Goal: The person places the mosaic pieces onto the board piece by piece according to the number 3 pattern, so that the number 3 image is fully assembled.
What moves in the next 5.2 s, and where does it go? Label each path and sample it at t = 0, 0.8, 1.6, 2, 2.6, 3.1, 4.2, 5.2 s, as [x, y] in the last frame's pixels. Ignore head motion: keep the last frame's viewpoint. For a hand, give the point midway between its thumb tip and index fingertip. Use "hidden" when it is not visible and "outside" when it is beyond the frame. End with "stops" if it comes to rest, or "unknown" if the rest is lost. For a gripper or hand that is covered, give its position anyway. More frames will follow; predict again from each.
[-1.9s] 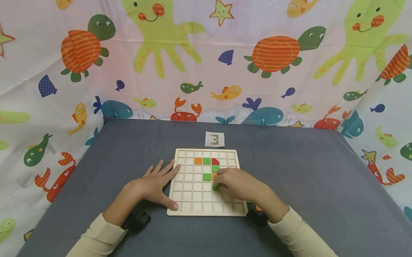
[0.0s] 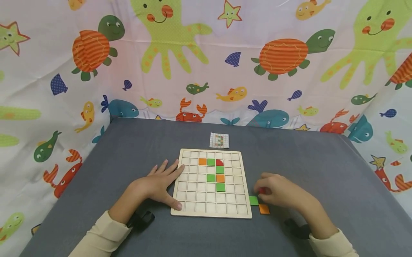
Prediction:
red quarter-circle mosaic tile: [263, 191] [246, 196] [227, 198] [222, 196] stops
green square mosaic tile: [254, 201] [254, 201] [254, 201] [254, 201] [254, 201] [254, 201] [254, 193] [223, 193]
right hand: [259, 194] [244, 199] [226, 201] [221, 198] [220, 198] [247, 193] [254, 196] [225, 195]

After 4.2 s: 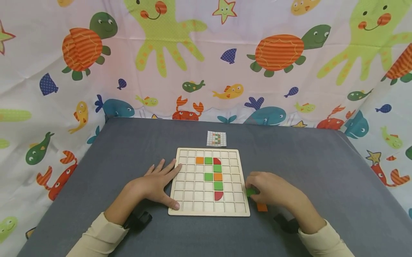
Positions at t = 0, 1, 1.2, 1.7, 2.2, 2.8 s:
green square mosaic tile: [251, 191] [220, 192] [214, 194] [207, 195] stops
orange square mosaic tile: [262, 207] [262, 207] [262, 207] [262, 207] [262, 206] [257, 200]
right hand: [251, 194] [222, 194] [216, 196] [215, 202] [261, 209] [253, 202]

